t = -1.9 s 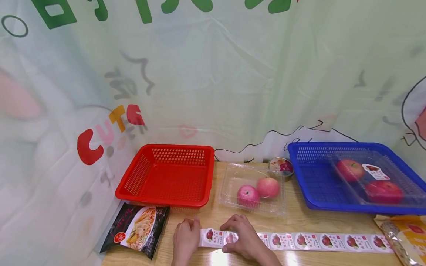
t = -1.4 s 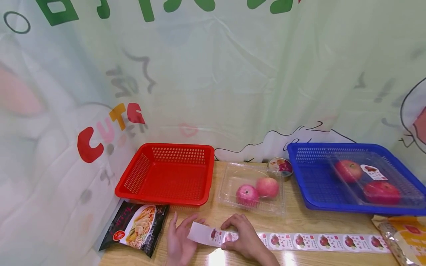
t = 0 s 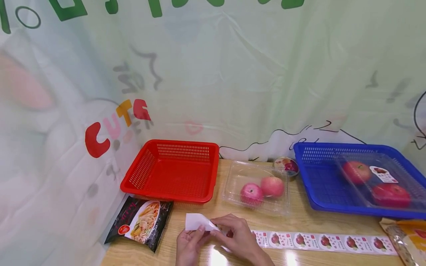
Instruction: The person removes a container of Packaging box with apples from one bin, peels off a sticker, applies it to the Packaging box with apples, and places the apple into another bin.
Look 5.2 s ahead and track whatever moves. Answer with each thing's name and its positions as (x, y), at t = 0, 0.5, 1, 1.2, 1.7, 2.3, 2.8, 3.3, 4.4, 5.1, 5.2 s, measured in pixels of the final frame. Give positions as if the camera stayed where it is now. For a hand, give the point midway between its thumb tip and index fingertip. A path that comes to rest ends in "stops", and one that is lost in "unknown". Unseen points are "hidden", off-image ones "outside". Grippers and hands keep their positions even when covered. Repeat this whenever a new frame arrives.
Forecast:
white sticker with red fruit picture: (214, 226) (214, 225) (214, 220) (212, 220) (213, 222) (219, 217) (222, 214) hidden (239, 200) (256, 177) (256, 176)
left hand: (215, 224) (216, 225) (214, 220) (218, 221) (215, 224) (215, 225) (210, 232) (222, 218) (240, 200) (256, 176) (256, 176)
right hand: (220, 227) (222, 225) (225, 225) (223, 225) (223, 225) (231, 219) (235, 212) (231, 221) (260, 202) (276, 181) (277, 181)

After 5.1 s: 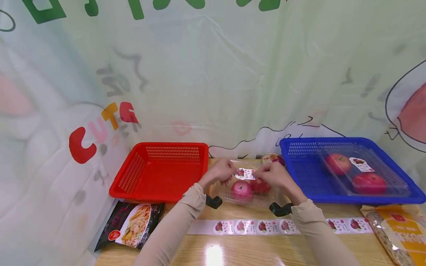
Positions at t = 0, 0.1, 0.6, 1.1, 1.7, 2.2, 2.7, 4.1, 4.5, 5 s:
clear plastic box with two pink apples: (247, 185) (247, 185) (247, 185) (247, 185) (247, 185) (247, 185) (247, 185) (248, 180) (255, 173) (276, 163)
white sticker with red fruit picture: (245, 174) (245, 173) (244, 176) (245, 177) (245, 177) (244, 176) (244, 176) (244, 170) (250, 162) (270, 150)
left hand: (245, 174) (245, 173) (245, 174) (247, 176) (248, 175) (245, 196) (250, 198) (250, 183) (254, 175) (266, 164)
right hand: (264, 177) (265, 177) (264, 178) (264, 175) (266, 171) (335, 164) (379, 195) (370, 199) stops

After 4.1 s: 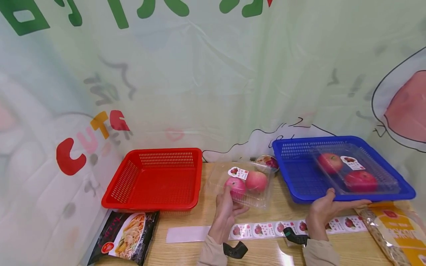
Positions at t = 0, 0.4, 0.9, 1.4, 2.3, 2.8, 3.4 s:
clear plastic box with two pink apples: (242, 183) (249, 176) (268, 165) (284, 157) (310, 162) (316, 165) hidden
white sticker with red fruit picture: (238, 173) (243, 165) (262, 152) (275, 140) (308, 148) (315, 151) hidden
left hand: (244, 186) (248, 178) (259, 166) (269, 153) (296, 156) (300, 154) unknown

